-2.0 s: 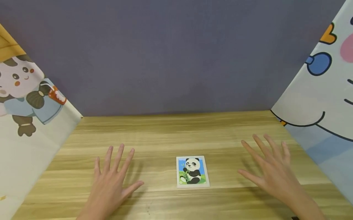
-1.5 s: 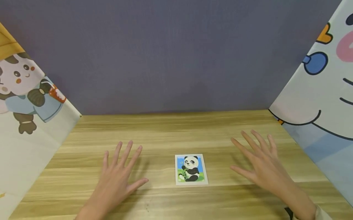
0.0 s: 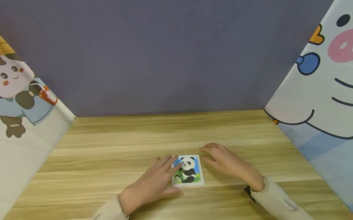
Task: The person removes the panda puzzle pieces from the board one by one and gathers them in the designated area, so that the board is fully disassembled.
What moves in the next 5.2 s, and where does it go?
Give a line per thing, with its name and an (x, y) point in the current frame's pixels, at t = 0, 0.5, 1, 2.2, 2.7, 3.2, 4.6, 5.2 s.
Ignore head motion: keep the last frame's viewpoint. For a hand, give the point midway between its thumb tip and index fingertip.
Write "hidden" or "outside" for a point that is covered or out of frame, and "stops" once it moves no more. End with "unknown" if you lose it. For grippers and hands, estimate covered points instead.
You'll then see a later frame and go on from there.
puzzle piece with panda ear: (194, 161) (194, 161) (194, 161) (194, 162) (194, 162) (196, 160) (230, 150) (233, 154)
left hand: (184, 179) (193, 180) (193, 180) (191, 179) (193, 181) (195, 184) (186, 184) unknown
right hand: (202, 156) (195, 162) (196, 164) (198, 165) (198, 164) (200, 160) (234, 149) (237, 154)

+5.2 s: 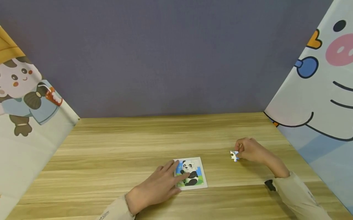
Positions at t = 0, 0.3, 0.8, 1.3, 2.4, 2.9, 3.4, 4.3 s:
right hand: (239, 156) (238, 156) (238, 158) (234, 154) (194, 157) (190, 164) stops

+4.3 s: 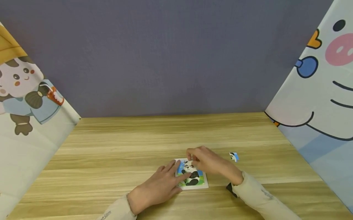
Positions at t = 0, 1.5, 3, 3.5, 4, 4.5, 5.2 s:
puzzle piece with panda eyes: (189, 164) (220, 152) hidden (221, 157) stops
blue sky corner puzzle piece: (181, 165) (181, 165) (181, 165) (181, 165) (181, 165) (181, 165) (169, 162)
left hand: (189, 184) (188, 184) (179, 184) stops
right hand: (191, 164) (224, 152) (212, 155) (185, 161) (176, 165) stops

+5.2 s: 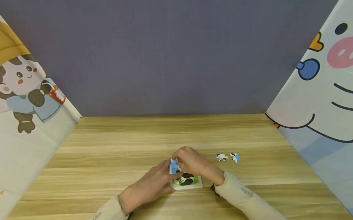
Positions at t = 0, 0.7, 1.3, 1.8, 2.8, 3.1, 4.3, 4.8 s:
blue sky corner puzzle piece: (174, 164) (175, 165) (189, 155) (205, 156) (209, 157) stops
left hand: (180, 184) (180, 184) (180, 184) (180, 185) (180, 184) (180, 184) (190, 193) (192, 193)
right hand: (176, 163) (176, 164) (191, 154) (207, 155) (212, 156) (213, 157) (192, 174) (194, 170)

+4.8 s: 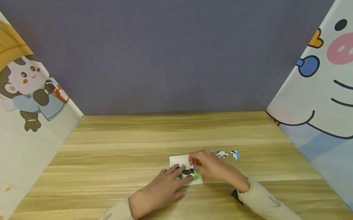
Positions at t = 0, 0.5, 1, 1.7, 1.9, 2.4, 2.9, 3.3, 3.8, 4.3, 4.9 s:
puzzle piece with panda shoulder and sky: (193, 168) (211, 165) (234, 161) (237, 165) (239, 167) stops
left hand: (191, 189) (192, 190) (193, 190) (193, 191) (193, 191) (192, 190) (185, 191) stops
right hand: (194, 167) (213, 164) (236, 160) (239, 166) (240, 167) (239, 167) (236, 167) (216, 161) (186, 169) stops

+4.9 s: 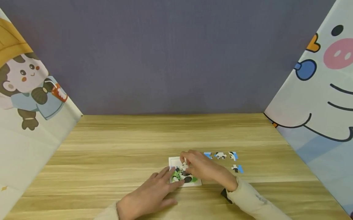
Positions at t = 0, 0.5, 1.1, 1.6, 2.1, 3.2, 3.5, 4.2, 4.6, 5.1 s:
puzzle piece with panda mouth and chest: (185, 169) (185, 169) (205, 163) (223, 155) (223, 165) stops
right hand: (185, 170) (187, 170) (206, 161) (225, 155) (223, 163) (223, 165) (224, 164) (202, 162) (178, 172) (176, 175)

